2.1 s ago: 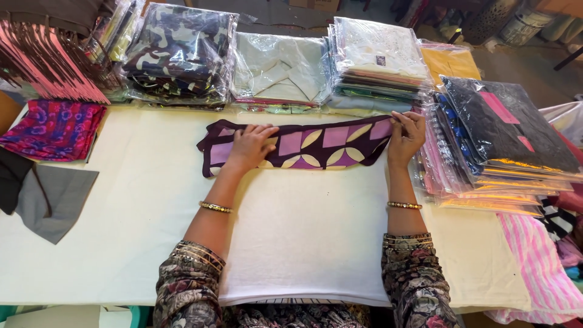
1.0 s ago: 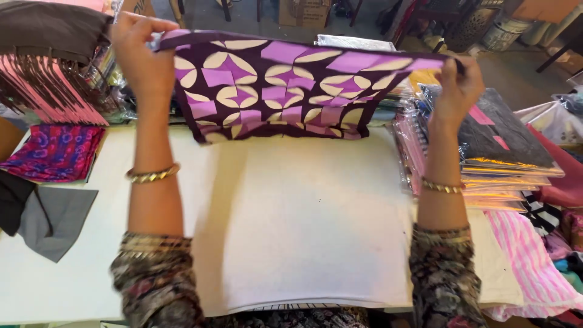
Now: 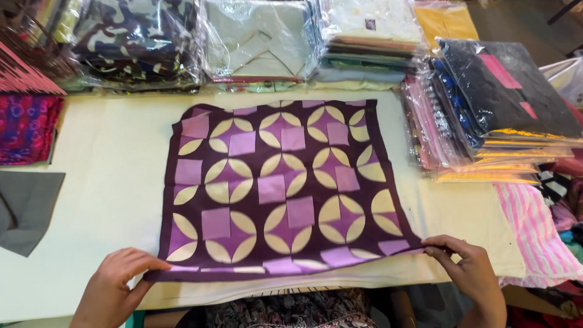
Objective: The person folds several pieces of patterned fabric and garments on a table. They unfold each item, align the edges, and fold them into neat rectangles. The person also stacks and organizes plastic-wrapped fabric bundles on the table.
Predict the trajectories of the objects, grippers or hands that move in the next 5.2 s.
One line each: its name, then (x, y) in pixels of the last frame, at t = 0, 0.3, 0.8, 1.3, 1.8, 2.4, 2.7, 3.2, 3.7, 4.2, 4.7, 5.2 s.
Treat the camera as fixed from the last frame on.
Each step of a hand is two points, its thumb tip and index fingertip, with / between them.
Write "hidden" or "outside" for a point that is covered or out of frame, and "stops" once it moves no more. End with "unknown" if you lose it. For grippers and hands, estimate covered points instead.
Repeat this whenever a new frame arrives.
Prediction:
purple geometric patterned cloth: (282, 190) (280, 196) (278, 182) (278, 179) (285, 178) (288, 173) (286, 168) (280, 185) (272, 208) (272, 209) (278, 201) (275, 205)
left hand: (156, 278)/(166, 262) (159, 279)/(157, 268) (169, 199)/(165, 194) (190, 194)/(186, 175) (214, 206)/(210, 184) (196, 111)/(190, 110) (194, 112)/(185, 105) (172, 133)/(177, 122) (155, 224)/(162, 216) (150, 253)/(161, 243) (281, 204)/(283, 174) (206, 209)/(193, 178)
right hand: (430, 249)/(428, 240) (430, 248)/(426, 240) (395, 175)/(396, 171) (378, 176)/(381, 154) (370, 172)/(365, 151) (365, 106)/(370, 100) (373, 102)/(378, 96) (387, 141)/(389, 135) (396, 218)/(394, 212) (404, 235)/(394, 224) (282, 219)/(281, 181) (361, 200)/(368, 171)

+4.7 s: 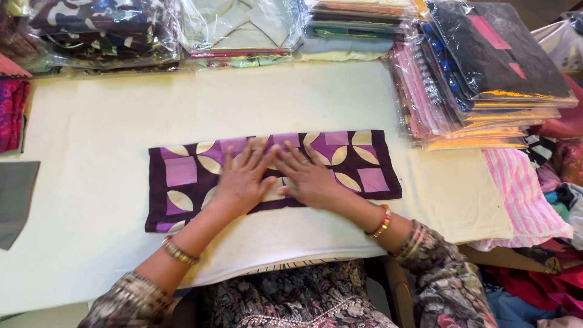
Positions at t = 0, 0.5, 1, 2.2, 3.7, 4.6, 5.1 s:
purple geometric patterned cloth: (273, 175) (270, 180) (267, 179) (242, 188) (231, 181) (266, 184) (278, 184)
left hand: (277, 178)/(277, 147) (200, 187)/(184, 156) (302, 208)/(300, 174) (286, 187)/(275, 147) (179, 189)/(163, 166) (242, 171)/(232, 156) (259, 172)/(263, 155)
right hand: (278, 193)/(275, 155) (357, 171)/(362, 141) (373, 171)/(391, 142) (291, 194)/(283, 157) (244, 217)/(235, 166) (279, 144)/(277, 127) (288, 165)/(280, 125)

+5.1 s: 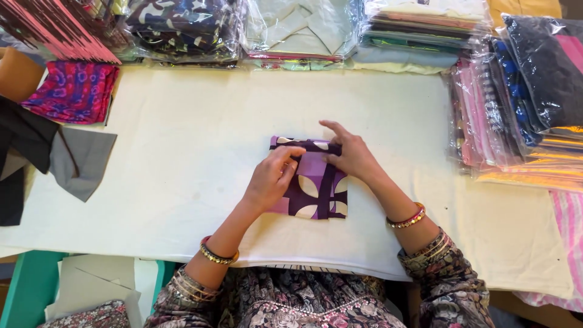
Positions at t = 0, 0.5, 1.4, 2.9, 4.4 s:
purple geometric patterned cloth: (310, 179) (308, 173) (307, 174) (159, 134) (54, 69)
left hand: (293, 163)/(300, 147) (325, 217)/(333, 183) (284, 157)/(274, 147) (141, 150)/(140, 129) (76, 68)/(48, 51)
right hand: (323, 162)/(321, 121) (335, 151)/(334, 125) (332, 151)/(341, 146) (209, 113)/(199, 103) (74, 83)/(66, 54)

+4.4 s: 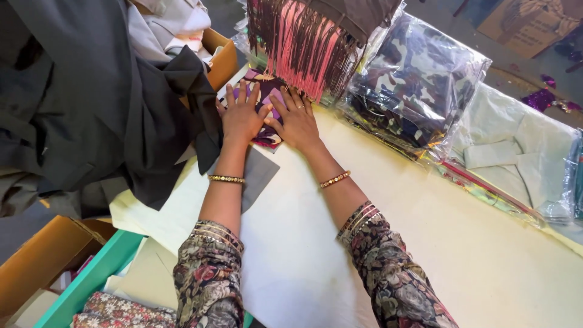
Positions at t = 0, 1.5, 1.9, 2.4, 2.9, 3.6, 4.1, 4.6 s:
purple geometric patterned cloth: (262, 108) (238, 104) stops
left hand: (270, 107)/(256, 83) (409, 183)/(402, 172) (416, 170)/(412, 166) (418, 171)/(412, 164) (423, 169)/(418, 163) (422, 168)/(424, 168) (431, 179)/(414, 166) (461, 198)/(449, 183)
right hand: (265, 120)/(271, 94) (503, 304)/(515, 278) (502, 302)/(511, 276) (502, 299)/(512, 274) (498, 298)/(508, 273) (499, 298)/(509, 273) (568, 267)/outside outside

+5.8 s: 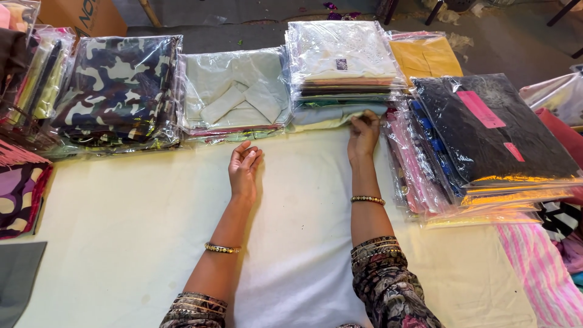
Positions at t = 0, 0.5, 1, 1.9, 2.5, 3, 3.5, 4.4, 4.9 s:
left hand: (252, 153)/(249, 143) (252, 152)/(251, 143) (253, 153)/(251, 143) (320, 104)/(348, 69) (320, 102)/(336, 75) (325, 95)/(344, 68) (323, 90)/(342, 69) (333, 106)/(352, 87) (313, 110)/(331, 78)
right hand: (351, 119)/(361, 112) (371, 116)/(366, 113) (350, 115)/(349, 114) (338, 115)/(336, 110) (341, 111)/(338, 106) (337, 112)/(335, 107) (339, 119)/(343, 110) (346, 107)/(345, 94) (364, 105)/(345, 85)

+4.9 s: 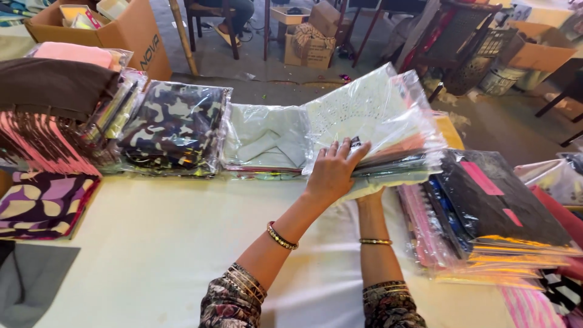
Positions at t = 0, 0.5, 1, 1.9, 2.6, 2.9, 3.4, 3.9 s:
stack of wrapped garments with white embroidered top: (372, 129) (352, 85) (284, 114) (276, 131) (274, 134) (282, 135) (355, 137) (356, 134)
stack of wrapped shirts with pale green top: (264, 138) (264, 138) (264, 138) (278, 189) (270, 191) (280, 191) (341, 192) (342, 190)
left hand: (349, 167)/(369, 143) (322, 130)/(347, 103) (270, 141)/(290, 126) (248, 188)/(233, 175) (230, 191)/(215, 190) (229, 187)/(230, 182) (307, 179)/(307, 176) (309, 177)/(311, 175)
right hand: (390, 167)/(373, 147) (348, 122)/(348, 103) (298, 148)/(284, 130) (324, 174)/(325, 173) (306, 179)/(309, 173) (320, 177)/(322, 173) (381, 181)/(391, 174) (386, 180)/(403, 176)

